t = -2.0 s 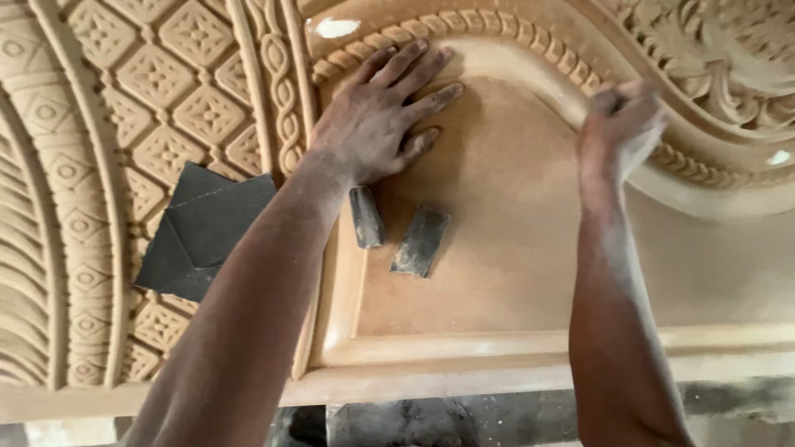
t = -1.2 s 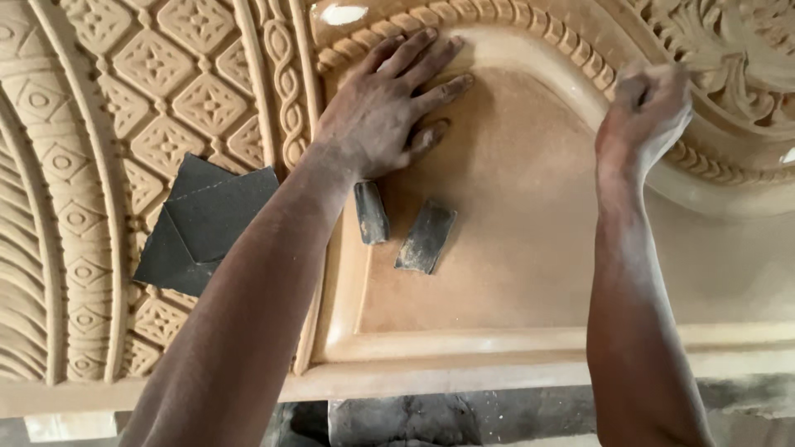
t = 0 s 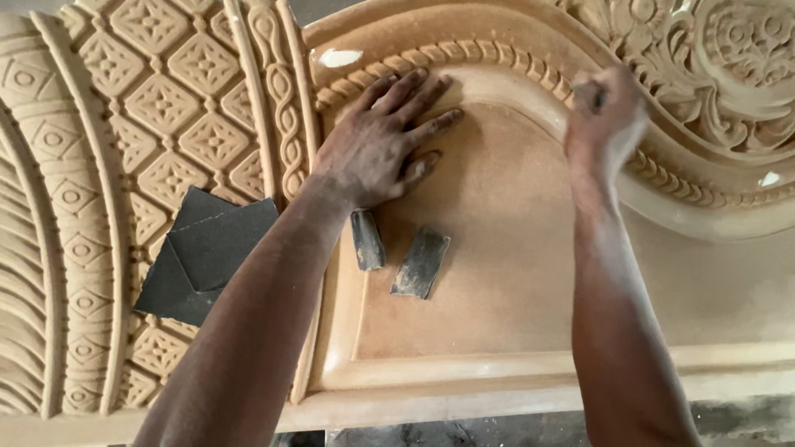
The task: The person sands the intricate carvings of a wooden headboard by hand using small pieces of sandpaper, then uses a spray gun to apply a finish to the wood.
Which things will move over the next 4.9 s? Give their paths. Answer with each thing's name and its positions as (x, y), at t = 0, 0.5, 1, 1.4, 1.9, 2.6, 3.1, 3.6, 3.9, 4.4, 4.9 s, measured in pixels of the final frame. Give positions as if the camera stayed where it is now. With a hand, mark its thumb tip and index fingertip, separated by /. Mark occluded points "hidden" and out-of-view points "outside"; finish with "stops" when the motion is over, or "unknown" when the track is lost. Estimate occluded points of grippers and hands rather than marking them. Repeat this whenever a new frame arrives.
small folded piece of dark sandpaper: (598, 96) (596, 98) (592, 125) (574, 89) (562, 81) (557, 63) (554, 98) (585, 79) (556, 59) (550, 54) (548, 73)
left hand: (442, 162)/(462, 105) (438, 164)/(461, 102) (439, 159)/(457, 105) (437, 160)/(457, 102) (430, 160)/(449, 104) (435, 159)/(452, 103) (430, 165)/(450, 109) (432, 154)/(450, 103) stops
right hand: (590, 80)/(587, 87) (588, 79)/(595, 101) (586, 104)/(592, 118) (567, 65)/(575, 82) (557, 69)/(562, 70) (541, 54)/(547, 62) (541, 88)/(546, 91) (570, 58)/(572, 77) (535, 41)/(549, 56) (535, 37)/(547, 49) (534, 62)/(544, 65)

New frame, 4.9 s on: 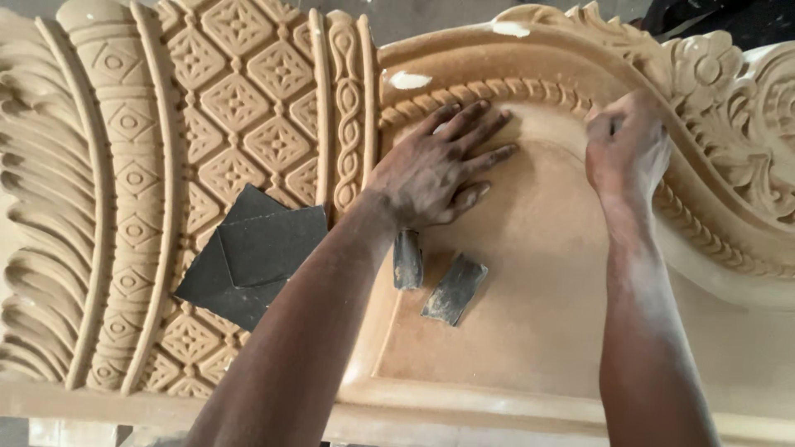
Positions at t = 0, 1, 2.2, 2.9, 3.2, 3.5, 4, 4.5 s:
small folded piece of dark sandpaper: (612, 125) (610, 101) (592, 95) (585, 78) (610, 86) (591, 84) (583, 93) (569, 107)
right hand: (600, 114)/(610, 118) (589, 84)/(602, 100) (571, 78)/(580, 93) (568, 65)/(574, 78) (589, 72)/(596, 92) (571, 72)/(583, 85) (571, 77)/(579, 86) (542, 91)/(558, 98)

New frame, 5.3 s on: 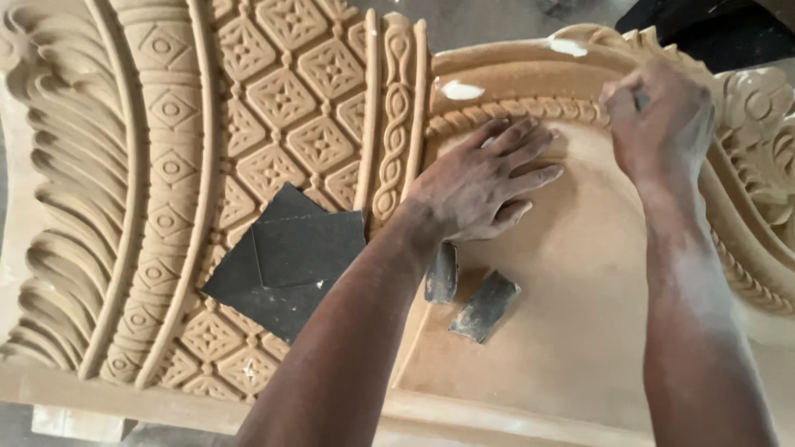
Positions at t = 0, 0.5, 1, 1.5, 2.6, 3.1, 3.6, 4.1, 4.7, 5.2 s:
small folded piece of dark sandpaper: (640, 99) (628, 121) (612, 118) (613, 104) (601, 114) (595, 114) (589, 96) (613, 100) (573, 106) (567, 108)
right hand: (617, 89)/(618, 108) (609, 107)/(614, 117) (583, 98)/(593, 115) (595, 90)/(595, 97) (581, 102)/(594, 111) (571, 95)/(578, 103) (563, 84)/(575, 99) (582, 87)/(588, 100) (543, 91)/(552, 101) (540, 90)/(551, 103)

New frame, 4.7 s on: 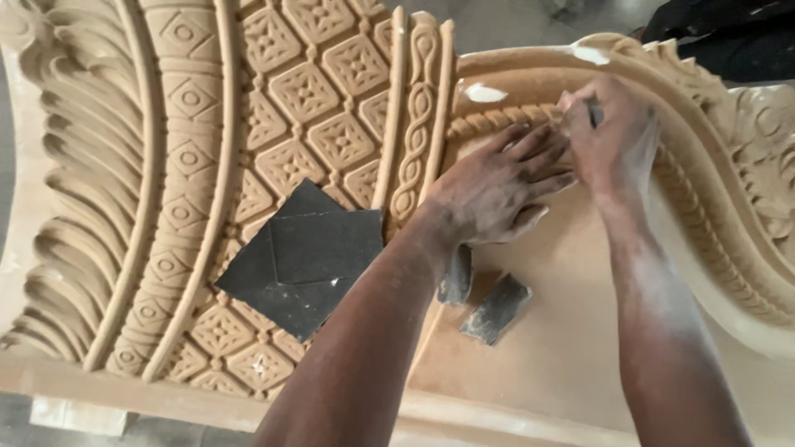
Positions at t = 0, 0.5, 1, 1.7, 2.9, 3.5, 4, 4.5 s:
small folded piece of dark sandpaper: (595, 114) (589, 116) (600, 106) (561, 104) (602, 128) (562, 107) (554, 98) (544, 101)
left hand: (548, 214)/(573, 173) (549, 213)/(576, 173) (546, 211)/(570, 171) (543, 210)/(571, 166) (482, 234)/(509, 201) (490, 228)/(509, 201) stops
right hand: (567, 98)/(574, 108) (565, 96)/(573, 109) (571, 87)/(577, 97) (537, 91)/(549, 101) (583, 108)/(584, 117) (534, 95)/(549, 98) (531, 84)/(546, 83) (516, 92)/(528, 95)

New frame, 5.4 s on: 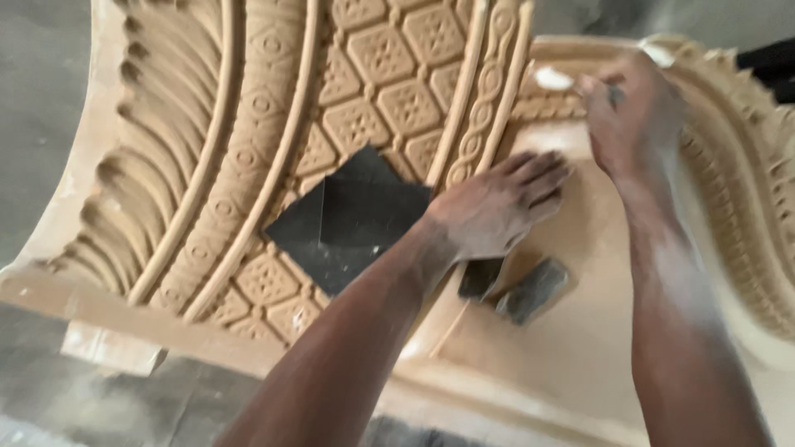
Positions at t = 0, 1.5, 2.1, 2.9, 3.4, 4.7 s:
small folded piece of dark sandpaper: (615, 94) (587, 113) (586, 105) (594, 125) (587, 105) (553, 100)
right hand: (586, 82)/(603, 89) (566, 98)/(578, 103) (571, 86)/(580, 101) (567, 114)/(581, 123) (569, 88)/(573, 102) (538, 88)/(546, 94)

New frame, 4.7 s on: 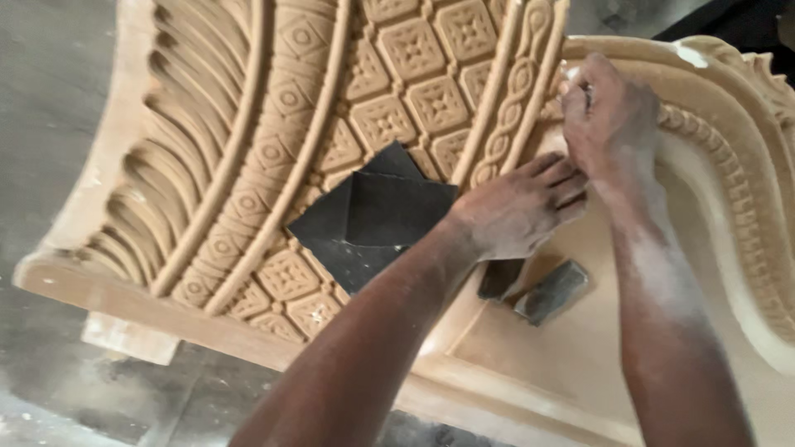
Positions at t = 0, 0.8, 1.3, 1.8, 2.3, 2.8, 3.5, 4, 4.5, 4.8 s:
small folded piece of dark sandpaper: (586, 98) (597, 111) (607, 110) (577, 118) (617, 87) (618, 75) (607, 81) (592, 81) (669, 75) (723, 152)
left hand: (552, 226)/(578, 199) (555, 220)/(585, 194) (546, 224)/(577, 196) (548, 219)/(583, 193) (547, 221)/(575, 191) (552, 218)/(584, 191) (552, 219)/(583, 187) (542, 210)/(574, 181) (544, 204)/(571, 178) (539, 213)/(568, 180)
right hand: (572, 84)/(579, 91) (578, 98)/(585, 106) (577, 88)/(583, 100) (563, 98)/(571, 117) (575, 85)/(594, 90) (585, 76)/(595, 83) (617, 72)/(611, 78) (609, 75)/(591, 71) (638, 69)/(638, 75) (726, 159)/(724, 165)

